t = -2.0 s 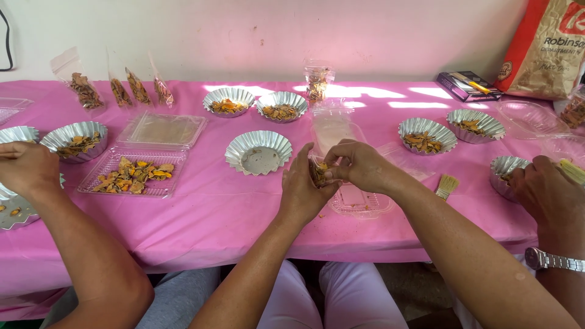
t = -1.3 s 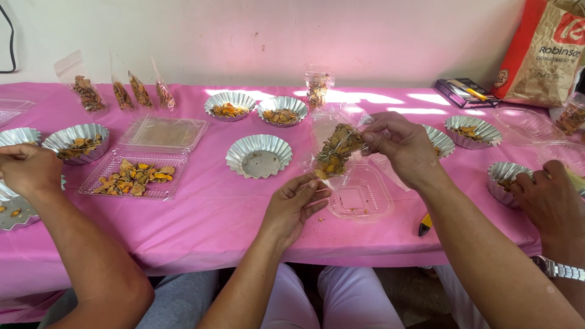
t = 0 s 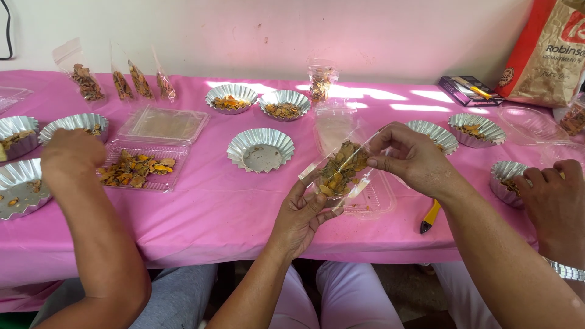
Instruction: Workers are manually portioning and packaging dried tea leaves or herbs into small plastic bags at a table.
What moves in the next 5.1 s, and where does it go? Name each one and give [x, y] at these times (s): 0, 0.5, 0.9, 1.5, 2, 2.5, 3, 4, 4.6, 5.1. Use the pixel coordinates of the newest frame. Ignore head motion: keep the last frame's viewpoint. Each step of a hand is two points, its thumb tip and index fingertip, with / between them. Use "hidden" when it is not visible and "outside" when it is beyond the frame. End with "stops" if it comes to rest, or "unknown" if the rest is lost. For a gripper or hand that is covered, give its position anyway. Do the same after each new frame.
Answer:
small clear zip bag of dried herbs: [342, 169] [339, 175] [338, 181] [360, 180] [352, 189] [353, 189] [353, 189] [346, 193] [347, 191] [361, 197]
left hand: [326, 195]/[321, 170] [319, 190]/[323, 176] [306, 187]/[322, 176] [317, 191]/[328, 180] [339, 167]/[334, 147] [342, 165]/[340, 158] [345, 168]/[345, 163] [346, 165]/[347, 159] [343, 162]/[344, 153] [349, 176]/[349, 166]
right hand: [370, 161]/[373, 149] [369, 167]/[376, 172] [370, 175]/[379, 183] [387, 163]/[387, 166] [367, 170]/[365, 169] [369, 172]/[371, 173] [375, 178]/[377, 181] [370, 196]/[359, 187] [372, 189]/[364, 181] [379, 182]/[382, 182]

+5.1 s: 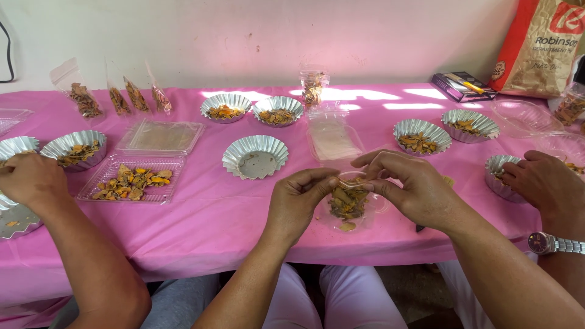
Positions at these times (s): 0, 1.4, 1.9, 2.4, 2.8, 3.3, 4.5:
small clear zip bag of dried herbs: [348, 199] [355, 215] [350, 212] [357, 221] [359, 222] [362, 223] [351, 218]
left hand: [336, 179]/[336, 169] [350, 185]/[347, 178] [348, 186]/[346, 180] [352, 191]/[350, 184] [342, 194]/[344, 189] [343, 195]/[346, 189] [344, 196]/[344, 194]
right hand: [365, 183]/[367, 183] [358, 193]/[371, 196] [352, 200]/[364, 161] [358, 196]/[372, 170] [359, 200]/[370, 172] [361, 199]/[372, 173] [370, 197]/[370, 199]

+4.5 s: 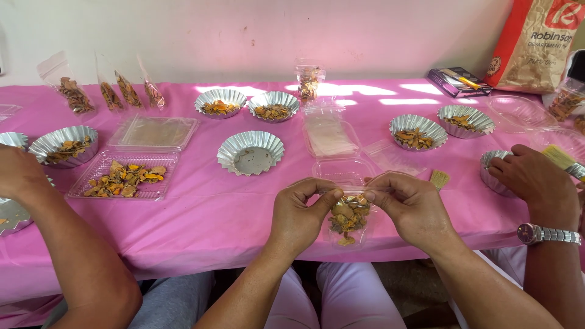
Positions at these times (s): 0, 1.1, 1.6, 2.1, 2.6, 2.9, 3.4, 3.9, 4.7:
small clear zip bag of dried herbs: [348, 214] [330, 185] [337, 184] [348, 192] [346, 180] [346, 183] [347, 189] [350, 189] [362, 177]
left hand: [341, 192]/[341, 190] [312, 169]/[309, 167] [316, 175]/[317, 177] [328, 187]/[328, 185] [321, 180]/[322, 181] [321, 182]/[322, 182] [327, 193]/[327, 190] [329, 192]/[329, 189] [339, 213]/[334, 195]
right hand: [367, 193]/[367, 195] [388, 179]/[387, 167] [366, 209]/[366, 208] [371, 215]/[371, 214] [385, 206]/[370, 186] [376, 213]/[370, 198] [371, 214]/[372, 208] [371, 215]/[374, 210] [375, 210]/[377, 212]

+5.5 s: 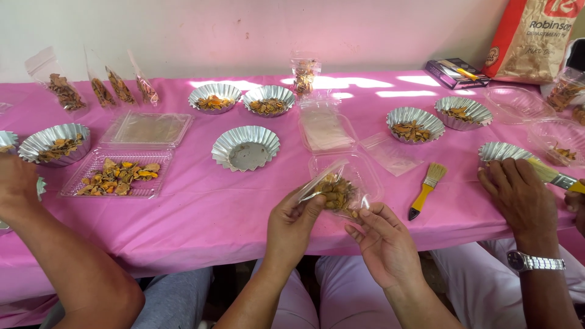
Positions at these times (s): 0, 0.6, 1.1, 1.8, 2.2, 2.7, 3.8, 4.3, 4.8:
small clear zip bag of dried herbs: [335, 192] [331, 201] [330, 204] [334, 214] [337, 217] [332, 217] [323, 219] [321, 207] [334, 219]
left hand: [323, 197]/[327, 184] [303, 197]/[313, 190] [327, 227]/[322, 176] [344, 242]/[342, 201] [333, 234]/[334, 198] [331, 239]/[331, 190] [324, 228]/[329, 204] [300, 205]/[316, 179] [317, 211]/[332, 186]
right hand: [363, 212]/[368, 212] [366, 215]/[369, 219] [357, 214]/[355, 216] [347, 226]/[338, 220] [346, 225]/[335, 218] [344, 227]/[342, 223] [335, 232]/[326, 229] [348, 226]/[348, 225] [368, 227]/[380, 191]

